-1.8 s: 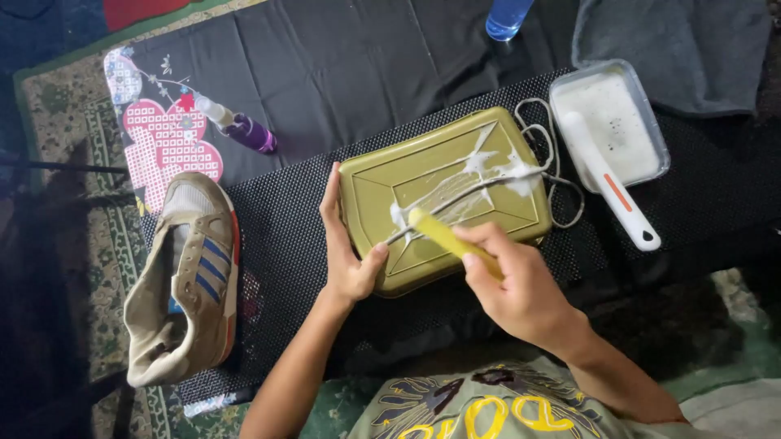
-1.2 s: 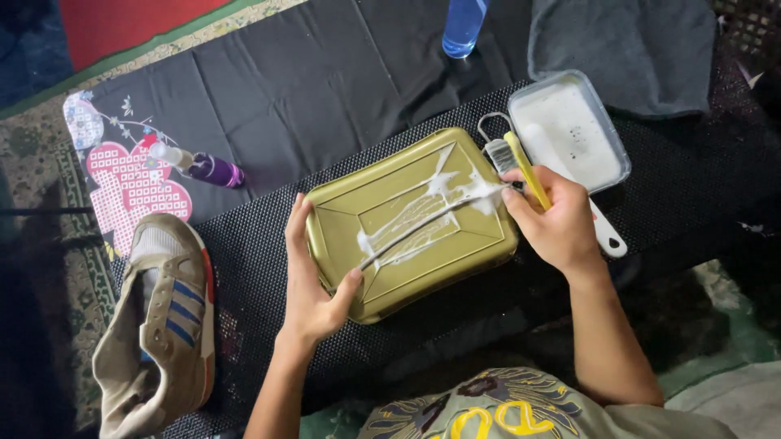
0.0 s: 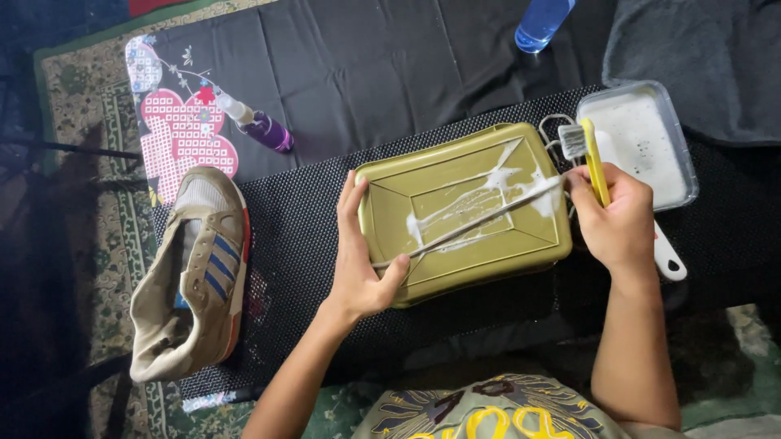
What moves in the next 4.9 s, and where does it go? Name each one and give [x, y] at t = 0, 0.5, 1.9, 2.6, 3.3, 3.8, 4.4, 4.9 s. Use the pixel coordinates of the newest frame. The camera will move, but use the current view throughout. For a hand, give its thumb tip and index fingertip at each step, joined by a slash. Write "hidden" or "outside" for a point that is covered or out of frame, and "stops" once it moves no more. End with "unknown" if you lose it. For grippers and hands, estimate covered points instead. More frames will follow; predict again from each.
yellow-handled scrub brush: [594, 165] [587, 157] [596, 155] [592, 154] [591, 161] [612, 165] [610, 150] [452, 259]
grey-white shoelace: [525, 200] [522, 196] [520, 196] [526, 194] [526, 193] [532, 179] [546, 189] [528, 196]
left hand: [406, 253]/[363, 179] [402, 259]/[403, 255] [393, 265]/[397, 266] [399, 265]/[380, 211] [394, 255]/[340, 187] [394, 252]/[395, 249] [399, 251]/[355, 198] [392, 254]/[348, 191]
right hand: [575, 178]/[571, 182] [570, 172]/[568, 172] [580, 170]/[577, 172] [578, 166]/[575, 169] [582, 175]/[575, 176] [587, 182]/[582, 187] [596, 171]/[591, 188] [470, 273]/[470, 273]

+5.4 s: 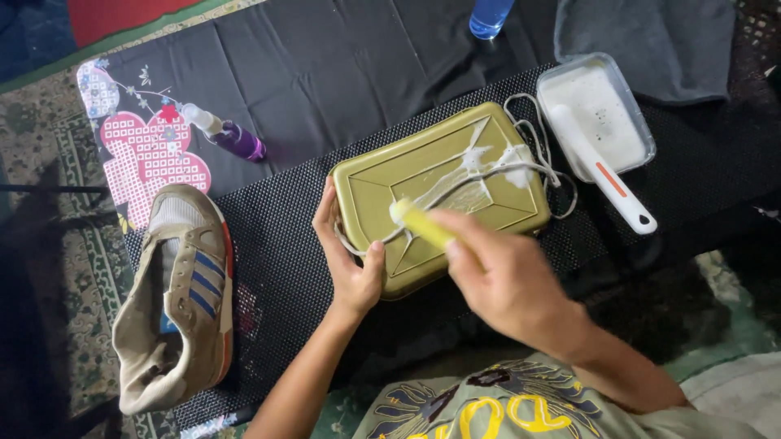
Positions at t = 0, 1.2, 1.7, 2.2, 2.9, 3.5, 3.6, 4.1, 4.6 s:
yellow-handled scrub brush: [432, 230] [494, 197] [491, 198] [463, 214] [502, 195] [491, 190] [442, 217] [435, 226] [436, 240]
grey-white shoelace: [493, 172] [515, 163] [512, 164] [510, 164] [504, 168] stops
right hand: [452, 245]/[425, 220] [515, 221]/[505, 190] [512, 216]/[504, 197] [482, 232]/[469, 218] [517, 213]/[508, 197] [511, 206]/[500, 190] [462, 228]/[446, 219] [455, 239]/[442, 218] [452, 252]/[438, 232]

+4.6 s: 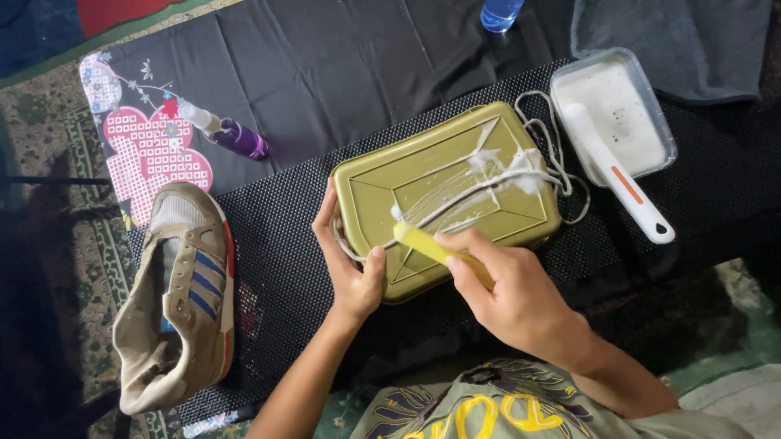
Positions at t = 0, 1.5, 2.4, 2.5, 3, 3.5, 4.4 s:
yellow-handled scrub brush: [437, 250] [488, 214] [437, 244] [473, 219] [451, 226] [443, 241] [427, 240]
right hand: [453, 263]/[439, 242] [509, 235]/[498, 214] [455, 256]/[440, 248] [493, 235]/[484, 228] [472, 243]/[462, 233] [460, 256]/[447, 235] [441, 255]/[430, 234]

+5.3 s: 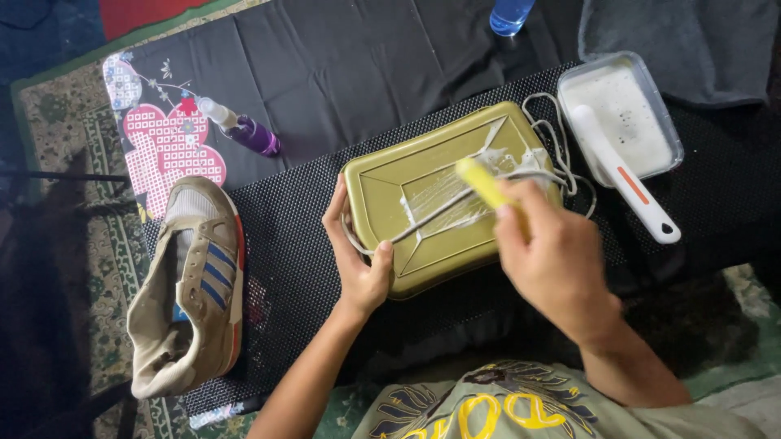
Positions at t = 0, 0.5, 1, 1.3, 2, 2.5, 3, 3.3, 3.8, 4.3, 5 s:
yellow-handled scrub brush: [489, 190] [499, 194] [500, 205] [521, 188] [532, 179] [474, 204] [453, 219] [436, 233] [453, 219] [441, 208] [499, 174]
grey-white shoelace: [515, 174] [515, 176] [506, 177] [484, 184] [494, 173] [506, 170] [504, 172] [505, 171] [507, 171] [401, 236] [458, 201]
left hand: [390, 243]/[339, 186] [391, 242]/[342, 188] [387, 240]/[384, 239] [384, 241]/[387, 242] [382, 236]/[344, 193] [387, 235]/[343, 182] [387, 237]/[338, 180] stops
right hand: [507, 211]/[500, 199] [517, 212]/[514, 202] [513, 214]/[507, 205] [536, 199]/[533, 190] [549, 191]/[547, 173] [493, 226]/[489, 213] [474, 236]/[464, 216] [454, 249]/[442, 226] [474, 237]/[463, 219] [456, 185]/[477, 195] [508, 152]/[543, 156]

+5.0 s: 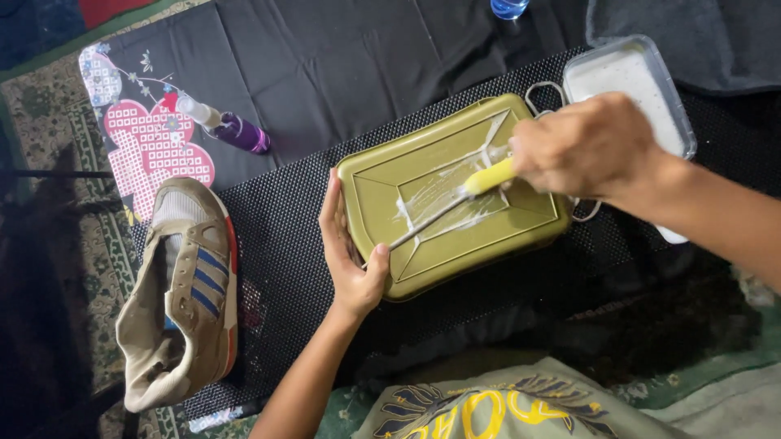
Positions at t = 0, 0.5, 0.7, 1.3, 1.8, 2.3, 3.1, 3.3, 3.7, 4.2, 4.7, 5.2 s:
yellow-handled scrub brush: [502, 172] [513, 165] [443, 205] [479, 192] [679, 101] [649, 117] outside [712, 138] [699, 141] [509, 184] [520, 163] [516, 162]
grey-white shoelace: [458, 202] [467, 194] [401, 241] [434, 221] [510, 170] [510, 168] [514, 170] [515, 170] [517, 169] [455, 207] [475, 190] [472, 194]
right hand: [510, 149]/[549, 153] [542, 127]/[573, 147] [460, 179]/[487, 191] [479, 183]/[524, 174] [699, 107]/[709, 102] [659, 122]/[671, 130] outside [725, 146]/[732, 145] [719, 151]/[717, 153] [534, 160]/[557, 171] [533, 131]/[574, 144] [523, 141]/[564, 141]

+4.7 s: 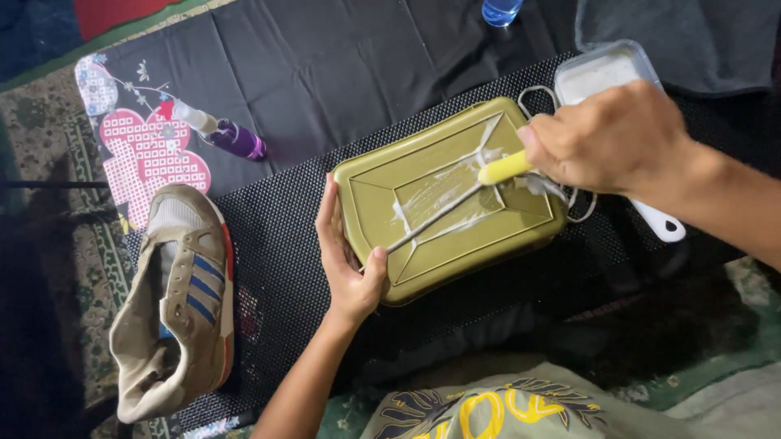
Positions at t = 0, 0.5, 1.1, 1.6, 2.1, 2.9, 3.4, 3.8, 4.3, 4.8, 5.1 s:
yellow-handled scrub brush: [515, 165] [511, 164] [522, 158] [529, 156] [519, 161] [436, 219] [429, 218] [481, 183] [486, 183] [489, 181] [433, 218]
grey-white shoelace: [471, 191] [469, 195] [479, 186] [484, 184] [471, 191] [391, 246] [390, 247] [435, 212] [443, 211] [445, 209] [390, 245]
right hand: [527, 132]/[568, 144] [518, 143]/[558, 143] [542, 124]/[585, 144] [548, 123]/[590, 143] [526, 143]/[568, 143] [439, 200]/[479, 204] [436, 195]/[469, 199] [484, 163]/[537, 168] [485, 166]/[530, 162] [498, 152]/[545, 159] [437, 197]/[473, 197]

